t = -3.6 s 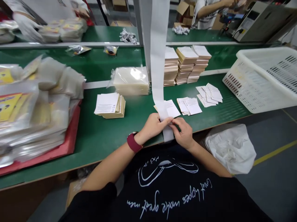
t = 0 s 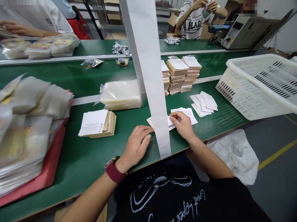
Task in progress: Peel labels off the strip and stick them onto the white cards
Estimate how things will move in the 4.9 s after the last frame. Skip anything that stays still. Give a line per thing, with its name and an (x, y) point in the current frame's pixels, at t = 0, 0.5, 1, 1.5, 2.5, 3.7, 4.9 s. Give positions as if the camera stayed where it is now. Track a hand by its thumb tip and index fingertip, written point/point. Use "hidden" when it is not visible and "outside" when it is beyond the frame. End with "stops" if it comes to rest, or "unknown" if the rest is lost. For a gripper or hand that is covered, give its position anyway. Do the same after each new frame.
small bunch of white cards: (187, 115) (187, 115) (187, 115) (187, 115) (187, 115) (183, 116) (224, 92)
white printed card: (169, 122) (169, 122) (169, 122) (169, 122) (169, 122) (185, 116) hidden
small white label: (170, 121) (169, 122) (166, 122) (164, 124) (166, 124) hidden hidden
left hand: (149, 135)/(154, 132) (158, 142)/(163, 132) (157, 141)/(163, 132) (158, 141)/(164, 128) (159, 141)/(166, 130) (158, 141)/(165, 129) (156, 140)/(164, 130)
right hand: (171, 116)/(170, 116) (168, 120)/(166, 120) (168, 119)/(166, 119) (167, 119)/(165, 120) (168, 116)/(168, 117) (189, 112)/(189, 104) (215, 100)/(218, 83)

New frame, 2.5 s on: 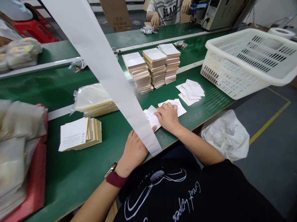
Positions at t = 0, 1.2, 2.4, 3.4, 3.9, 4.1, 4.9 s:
long white label strip: (118, 86) (118, 86) (118, 86) (106, 118) (49, 111) (54, 114) (90, 136)
small bunch of white cards: (175, 107) (172, 109) (206, 77) (193, 90) stops
white printed card: (153, 117) (172, 109) hidden hidden hidden hidden hidden
right hand: (156, 112)/(156, 113) (176, 104)/(176, 96) (199, 87)/(199, 69) (153, 190)/(142, 175) (172, 159)/(168, 157) (169, 154)/(166, 154) (155, 152)/(156, 150)

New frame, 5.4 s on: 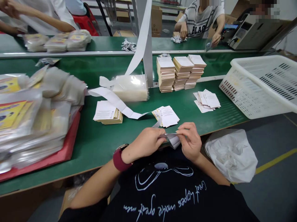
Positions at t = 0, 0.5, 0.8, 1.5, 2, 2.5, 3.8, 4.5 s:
long white label strip: (128, 112) (139, 102) (140, 108) (140, 108) (141, 108) (141, 107) (145, 108) (141, 109)
white printed card: (168, 116) (168, 116) (168, 116) (168, 116) (168, 116) (168, 116) (186, 120) (190, 119)
small white label: (171, 134) (173, 116) (170, 118) (169, 119) (169, 119) (169, 119) hidden hidden
left hand: (165, 138)/(163, 142) (162, 132)/(164, 134) (163, 134)/(164, 134) (164, 133)/(165, 134) (164, 133)/(165, 133) (163, 133)/(169, 127) (149, 126)/(157, 125) (156, 128)/(159, 131)
right hand: (179, 135)/(176, 135) (176, 114)/(176, 116) (173, 116)/(176, 108) (172, 118)/(173, 114) (172, 119)/(172, 115) (170, 118)/(171, 115) (189, 119)/(192, 121) (164, 132)/(164, 132)

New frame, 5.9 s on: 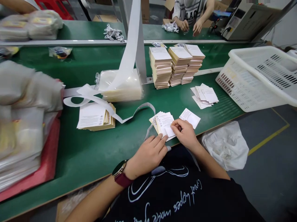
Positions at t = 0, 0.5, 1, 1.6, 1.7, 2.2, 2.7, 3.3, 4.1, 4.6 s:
white printed card: (167, 125) (167, 125) (167, 125) (167, 125) (170, 125) (170, 125) (188, 117) stops
small white label: hidden hidden hidden hidden hidden hidden hidden (165, 145) (171, 129) (171, 129)
left hand: (164, 149)/(165, 148) (164, 148)/(165, 148) (164, 149)/(165, 148) (165, 148)/(165, 149) (165, 147)/(165, 148) (165, 148)/(164, 149) (159, 145)/(161, 147) (159, 144)/(164, 143) (164, 144)/(165, 143) (164, 144)/(165, 143)
right hand: (173, 126)/(172, 128) (174, 124)/(174, 127) (171, 126)/(171, 129) (170, 126)/(177, 128) (172, 125)/(175, 128) (177, 122)/(174, 117) (176, 142)/(172, 134) (172, 144)/(168, 146) (175, 125)/(173, 126) (173, 123)/(176, 116)

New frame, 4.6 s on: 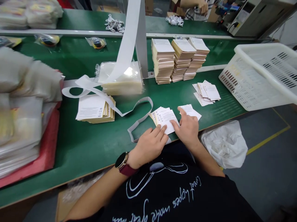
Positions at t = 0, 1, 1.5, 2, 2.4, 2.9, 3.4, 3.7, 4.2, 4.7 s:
white printed card: (169, 120) (186, 113) (186, 113) (186, 113) (186, 113) (186, 113) hidden hidden hidden hidden
white printed card: hidden (166, 120) (166, 120) (166, 120) (166, 120) (166, 120) (178, 114) (184, 113) stops
small white label: hidden (166, 136) (180, 135) (169, 124) (167, 125) (169, 125) hidden hidden hidden hidden
small white label: hidden hidden hidden hidden hidden hidden hidden hidden (168, 137) (169, 124)
left hand: (163, 139)/(164, 138) (159, 135)/(161, 135) (163, 137)/(162, 139) (163, 139)/(164, 139) (163, 140)/(163, 139) (163, 140)/(163, 140) (162, 139)/(163, 140) (155, 133)/(155, 143) (159, 136)/(162, 138) (162, 139)/(164, 138)
right hand: (173, 119)/(176, 112) (172, 138)/(170, 136) (188, 133)/(186, 135) (173, 120)/(172, 122) (171, 120)/(171, 123) (167, 119)/(174, 120) (183, 112)/(183, 114) (172, 135)/(170, 129) (178, 138)/(174, 142) (172, 119)/(172, 122)

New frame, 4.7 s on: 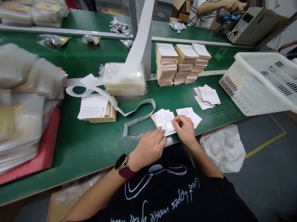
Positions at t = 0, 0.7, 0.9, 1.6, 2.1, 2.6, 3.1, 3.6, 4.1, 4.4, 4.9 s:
white printed card: (168, 121) (168, 121) (168, 122) (187, 115) stops
small white label: hidden hidden hidden hidden (169, 138) (169, 127) stops
left hand: (163, 141)/(165, 140) (161, 141)/(165, 140) (161, 142)/(165, 140) (156, 135)/(156, 144) (161, 139)/(165, 140) (163, 141)/(164, 143) (163, 142)/(164, 143) (163, 142)/(164, 143) (163, 143)/(164, 144) (163, 143)/(164, 143) (161, 142)/(165, 140)
right hand: (173, 121)/(173, 124) (171, 121)/(172, 121) (172, 119)/(176, 119) (179, 129)/(178, 121) (177, 137)/(173, 139) (174, 121)/(172, 123) (172, 122)/(171, 125) (172, 122)/(171, 125) (171, 122)/(169, 125) (171, 122)/(169, 125) (169, 122)/(174, 122)

